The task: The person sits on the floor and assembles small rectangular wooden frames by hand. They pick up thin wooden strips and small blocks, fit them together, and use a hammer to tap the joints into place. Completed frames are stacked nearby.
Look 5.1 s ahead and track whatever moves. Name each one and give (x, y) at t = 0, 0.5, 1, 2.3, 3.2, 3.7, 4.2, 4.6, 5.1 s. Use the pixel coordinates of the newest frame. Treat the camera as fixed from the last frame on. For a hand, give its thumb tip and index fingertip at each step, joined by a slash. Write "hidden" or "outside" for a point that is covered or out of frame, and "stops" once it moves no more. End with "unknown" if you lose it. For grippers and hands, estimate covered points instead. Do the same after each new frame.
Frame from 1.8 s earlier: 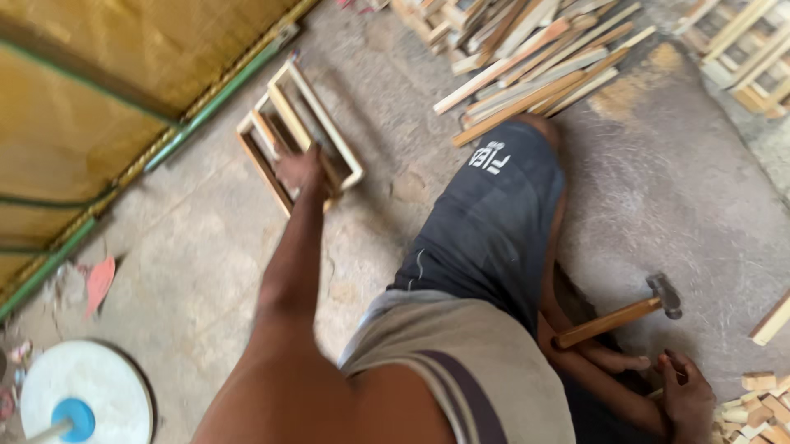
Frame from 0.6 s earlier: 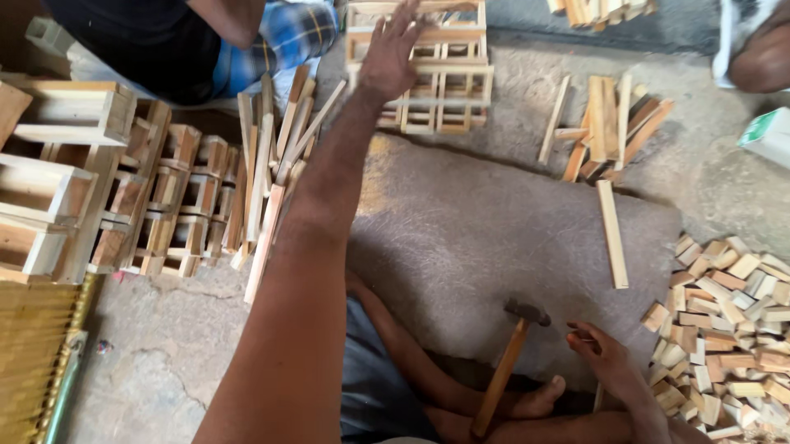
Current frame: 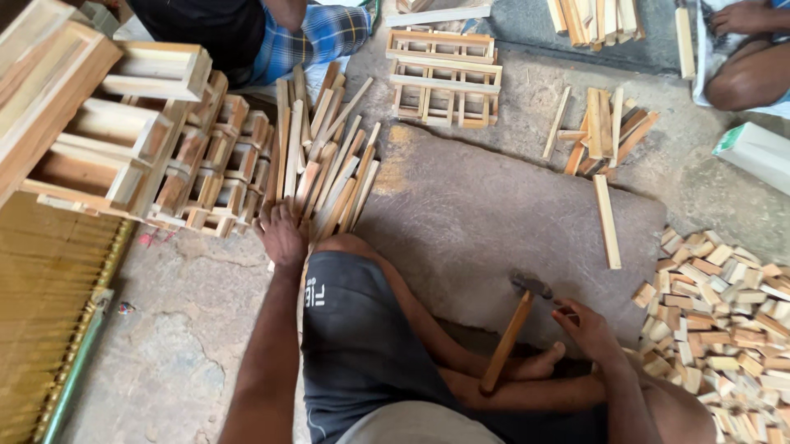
pale wooden strip: hidden hidden (521, 244) (423, 239) (420, 252) (413, 252) (411, 198) (419, 232) (424, 234)
small wooden block: hidden hidden hidden (579, 276) (488, 286) (492, 281) (478, 254) hidden hidden
left hand: (307, 220)/(282, 195) (278, 192)/(274, 202) (453, 314)/(449, 301) (423, 213)/(415, 192) (386, 208)/(400, 214) (380, 202)/(394, 210) (472, 219)/(467, 205) (470, 259)/(478, 240) (475, 262)/(479, 247)
right hand: (554, 314)/(555, 300) (546, 336)/(551, 320) (475, 288)/(492, 263) (584, 281)/(569, 265) (486, 290)/(488, 275) (485, 290)/(496, 263) (474, 260)/(483, 249) (473, 260)/(480, 251) (503, 294)/(540, 284)

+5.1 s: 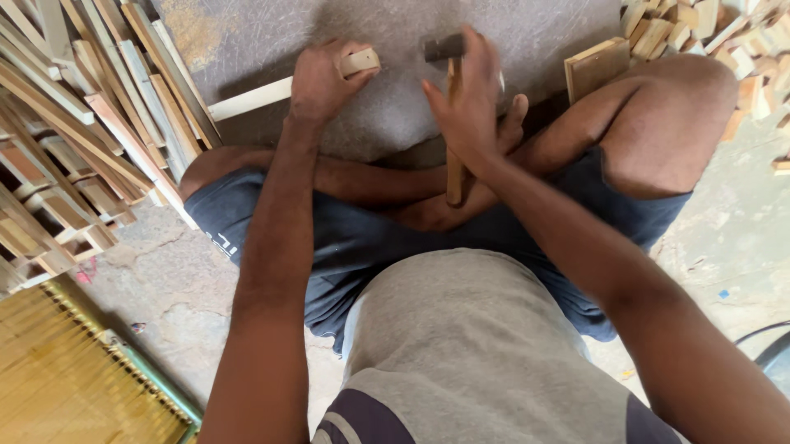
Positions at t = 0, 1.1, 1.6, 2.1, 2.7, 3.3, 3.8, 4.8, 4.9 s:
hammer with wooden handle: (453, 117) (462, 145) (462, 150) (462, 150) (462, 150) (462, 150) (455, 146) (477, 144) (476, 148)
pale wooden strip: (294, 88) (235, 55) (328, 84) (357, 75) (261, 41) (323, 68) (323, 72) (251, 56) (270, 62)
small wooden block: hidden outside (254, 52) (281, 30) outside hidden hidden hidden (339, 77)
small wooden block: hidden hidden outside outside (392, 52) hidden hidden (310, 9) (218, 22)
left hand: (375, 72)/(367, 49) (227, 32)/(207, 25) (245, 69)/(232, 75) (325, 59)/(301, 26) (359, 4)/outside (396, 70)/(389, 38) (397, 62)/(390, 35) (321, 39)/(296, 3) (264, 44)/(236, 17)
right hand: (425, 89)/(461, 43) (477, 174)/(482, 150) outside outside (393, 64)/(388, 38) (395, 72)/(396, 50) (435, 146)/(437, 150) (467, 170)/(478, 160) (461, 168)/(474, 169)

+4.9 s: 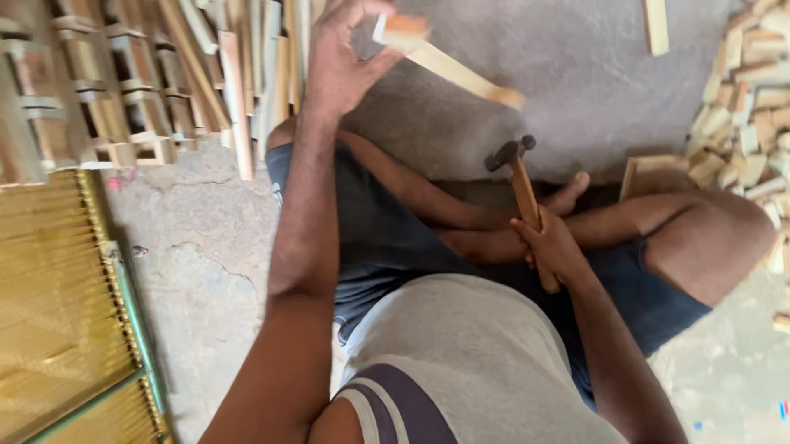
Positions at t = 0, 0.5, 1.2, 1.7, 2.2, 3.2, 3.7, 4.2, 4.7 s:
hammer with wooden handle: (528, 207) (511, 186) (510, 188) (514, 189) (506, 188) (534, 184) (539, 166) (541, 136) (674, 215)
pale wooden strip: (447, 68) (380, 86) (380, 86) (412, 81) (435, 76) hidden hidden hidden hidden
small wooden block: (506, 97) (456, 76) (456, 76) (504, 70) (536, 67) hidden hidden hidden hidden
small wooden block: (405, 26) (311, 88) (311, 88) (342, 79) (366, 73) (481, 93) hidden hidden hidden
pinkish wooden strip: (237, 105) (219, 54) (248, 66) (407, 71) (417, 65) (401, 50) (420, 71) (429, 73) (424, 70)
left hand: (406, 56)/(396, 28) (217, 50)/(200, 43) outside (488, 77)/(472, 53) (482, 72)/(487, 47) (317, 2)/outside (498, 95)/(494, 69) stops
right hand: (510, 219)/(519, 225) (501, 205)/(513, 209) (500, 116)/(521, 88) (512, 204)/(528, 168) (510, 200)/(516, 188) (522, 209)/(527, 216) (529, 189)/(533, 196) (531, 160)/(531, 165) (578, 183)/(594, 171)

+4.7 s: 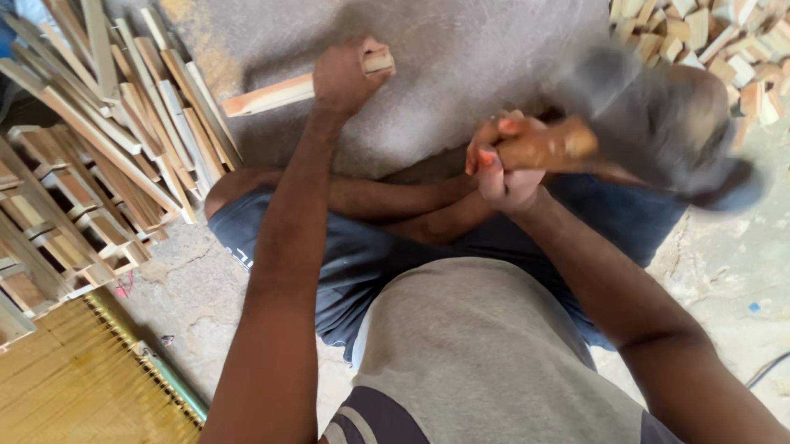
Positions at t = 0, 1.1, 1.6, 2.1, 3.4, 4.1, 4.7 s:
hammer with wooden handle: (592, 138) (459, 46) (489, 50) (492, 106) (493, 108) (478, 99) (478, 99)
pinkish wooden strip: (306, 86) (355, 103) (347, 108) hidden hidden hidden hidden
pale strip with reddish streak: hidden hidden hidden hidden (175, 144) (301, 62) (330, 112)
left hand: (394, 72)/(381, 53) (402, 90)/(353, 43) (386, 101)/(355, 42) outside (152, 123)/(155, 124) (342, 106)/(345, 83) (286, 72)/(310, 60)
right hand: (479, 145)/(489, 128) (455, 98)/(466, 97) (477, 111)/(491, 105) (481, 140)/(492, 144) (485, 145)/(500, 99) (428, 152)/(430, 123) (611, 19)/(591, 6)

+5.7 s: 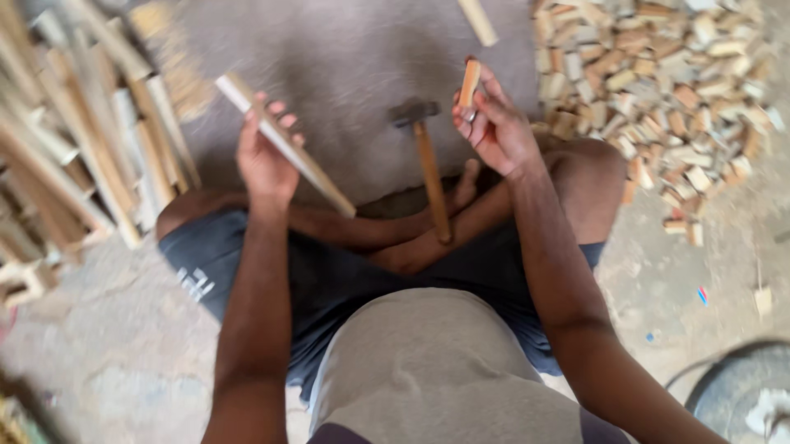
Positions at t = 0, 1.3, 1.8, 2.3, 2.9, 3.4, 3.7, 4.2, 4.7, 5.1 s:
hammer with wooden handle: (430, 170) (430, 170) (427, 181) (496, 199) (428, 229) stops
pale strip with reddish streak: (286, 144) (262, 163) (264, 162) (258, 162) (254, 129) (295, 174) (323, 167) (261, 99) (283, 160) (283, 164)
small orange-brown wooden block: (469, 84) hidden hidden hidden (167, 70) (241, 150) (255, 128) (295, 65) hidden hidden
small pale wooden block: hidden hidden hidden hidden hidden hidden (584, 42) (363, 144) hidden hidden
left hand: (246, 117)/(259, 97) (345, 154)/(337, 127) (345, 157)/(337, 136) (342, 154)/(326, 136) (193, 107)/(192, 107) (249, 161)/(228, 165) (299, 153)/(278, 127) (304, 86)/(290, 51) (362, 156)/(358, 132) (364, 159)/(360, 132)
right hand: (480, 95)/(470, 69) (350, 150)/(347, 135) (415, 156)/(428, 149) (418, 203)/(424, 181) (449, 229)/(451, 209) (564, 82)/(584, 71) (575, 51)/(569, 48) (369, 153)/(363, 130) (366, 154)/(362, 137) (365, 154)/(363, 136)

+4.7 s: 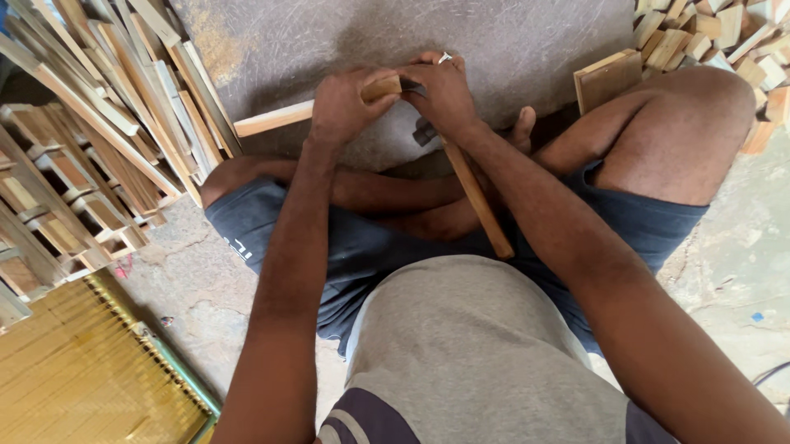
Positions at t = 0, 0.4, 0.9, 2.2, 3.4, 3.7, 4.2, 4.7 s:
hammer with wooden handle: (467, 183) (467, 183) (467, 183) (477, 122) (473, 191) stops
pale strip with reddish streak: (314, 109) (314, 113) (316, 114) (308, 112) (350, 103) (351, 103) (338, 117) (306, 132)
small orange-brown wooden block: hidden hidden hidden hidden (425, 88) (431, 81) (418, 80) (385, 88)
small pale wooden block: hidden hidden hidden hidden (295, 147) (298, 149) (254, 133) (233, 162)
yellowish wooden strip: hidden hidden hidden hidden (92, 95) (68, 170) (195, 157) (276, 108)
left hand: (393, 100)/(388, 71) (397, 102)/(391, 70) (397, 99)/(394, 70) (397, 96)/(386, 60) (117, 111)/(99, 109) (14, 197)/outside (108, 146)/(102, 104) (361, 71)/(350, 40)
right hand: (399, 96)/(394, 76) (399, 96)/(396, 74) (401, 98)/(399, 77) (466, 159)/(482, 156) (440, 124)/(456, 84) (430, 79)/(431, 51) (416, 88)/(418, 60) (406, 116)/(403, 71)

